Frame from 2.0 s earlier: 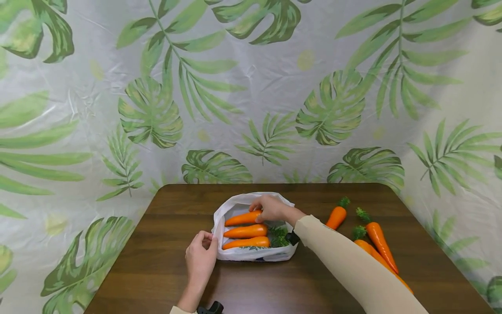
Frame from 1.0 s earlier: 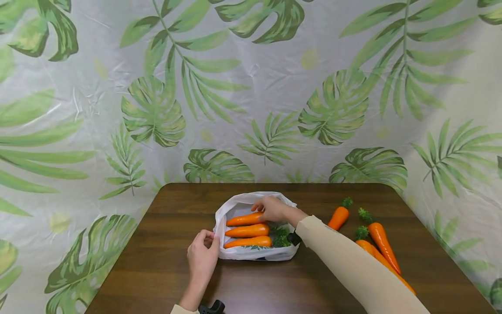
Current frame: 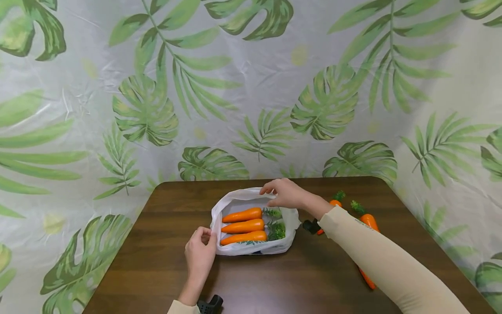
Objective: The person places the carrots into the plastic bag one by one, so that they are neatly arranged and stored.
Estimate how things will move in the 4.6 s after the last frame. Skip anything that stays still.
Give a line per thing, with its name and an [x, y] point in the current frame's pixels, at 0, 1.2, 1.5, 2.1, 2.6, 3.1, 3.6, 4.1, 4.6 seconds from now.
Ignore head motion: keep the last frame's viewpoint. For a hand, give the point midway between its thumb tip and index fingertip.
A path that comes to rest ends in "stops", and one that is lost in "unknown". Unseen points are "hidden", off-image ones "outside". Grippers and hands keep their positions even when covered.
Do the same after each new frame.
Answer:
orange carrot with green top: [387, 267] [387, 267] [387, 267] [387, 267] [383, 266] [382, 266] [382, 261] [382, 251] [372, 239]
right hand: [266, 200] [326, 217] [342, 228] [370, 252] [377, 264] [378, 264] [381, 261] [383, 254] [375, 242]

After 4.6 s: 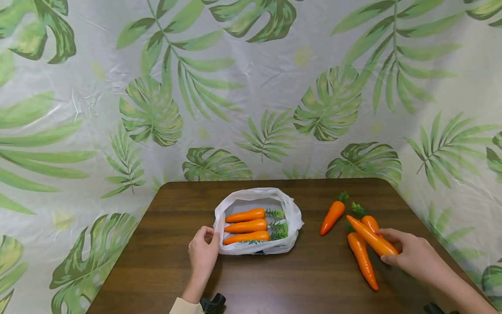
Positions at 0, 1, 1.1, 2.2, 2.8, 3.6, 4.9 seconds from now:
orange carrot with green top: [375, 240] [343, 219] [341, 218] [305, 201] [283, 201] [261, 199] [245, 203]
right hand: [379, 243] [349, 223] [347, 222] [315, 205] [294, 203] [273, 198] [257, 199]

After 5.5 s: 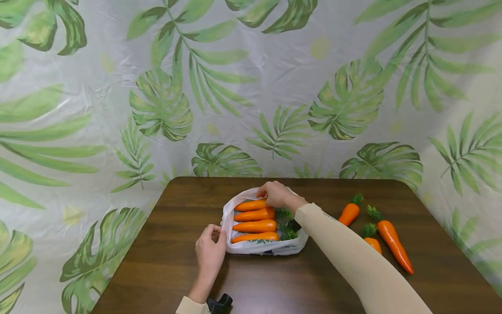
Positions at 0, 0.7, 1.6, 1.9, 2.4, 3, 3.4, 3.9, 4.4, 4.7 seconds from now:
orange carrot with green top: [349, 215] [349, 215] [349, 215] [349, 215] [349, 215] [349, 215] [353, 231] [348, 228] [343, 227] [340, 228]
right hand: [265, 199] [265, 196] [281, 186] [294, 184] [319, 187] [340, 198] [345, 204] [343, 208] [339, 209] [337, 210]

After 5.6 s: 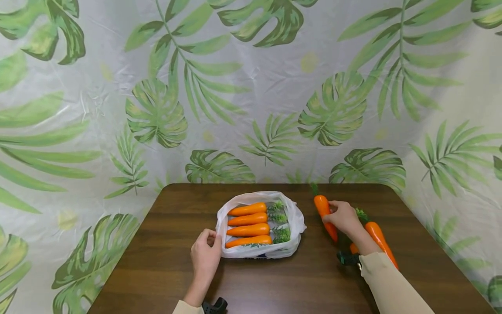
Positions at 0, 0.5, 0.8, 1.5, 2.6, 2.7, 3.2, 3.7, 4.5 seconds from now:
orange carrot with green top: [325, 216] [318, 209] [313, 205] [294, 196] [262, 201] [261, 204] [256, 206] [257, 207] [261, 207]
right hand: [328, 210] [320, 204] [314, 200] [295, 194] [266, 201] [265, 202] [260, 203] [262, 204] [263, 196]

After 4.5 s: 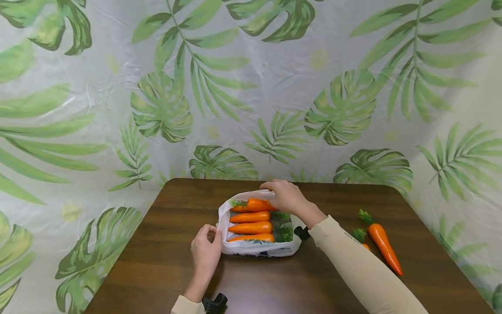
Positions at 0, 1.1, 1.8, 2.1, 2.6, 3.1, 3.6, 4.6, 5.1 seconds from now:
orange carrot with green top: [372, 265] [372, 265] [372, 265] [372, 265] [372, 265] [382, 278] [377, 274] [373, 269] [369, 268]
right hand: [267, 195] [309, 200] [342, 224] [351, 233] [359, 246] [361, 255] stops

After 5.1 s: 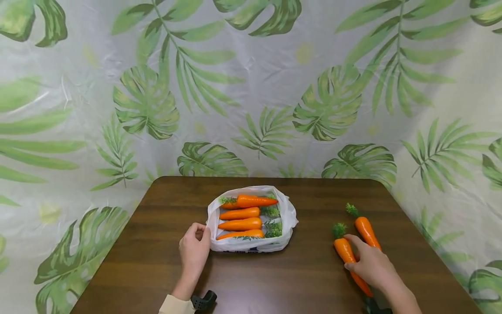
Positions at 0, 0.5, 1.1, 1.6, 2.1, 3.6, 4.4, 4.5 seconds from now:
orange carrot with green top: [351, 263] [344, 251] [329, 226] [309, 209] [291, 201] [251, 209] [248, 212] [249, 212]
right hand: [345, 249] [341, 239] [326, 223] [308, 211] [289, 205] [254, 210] stops

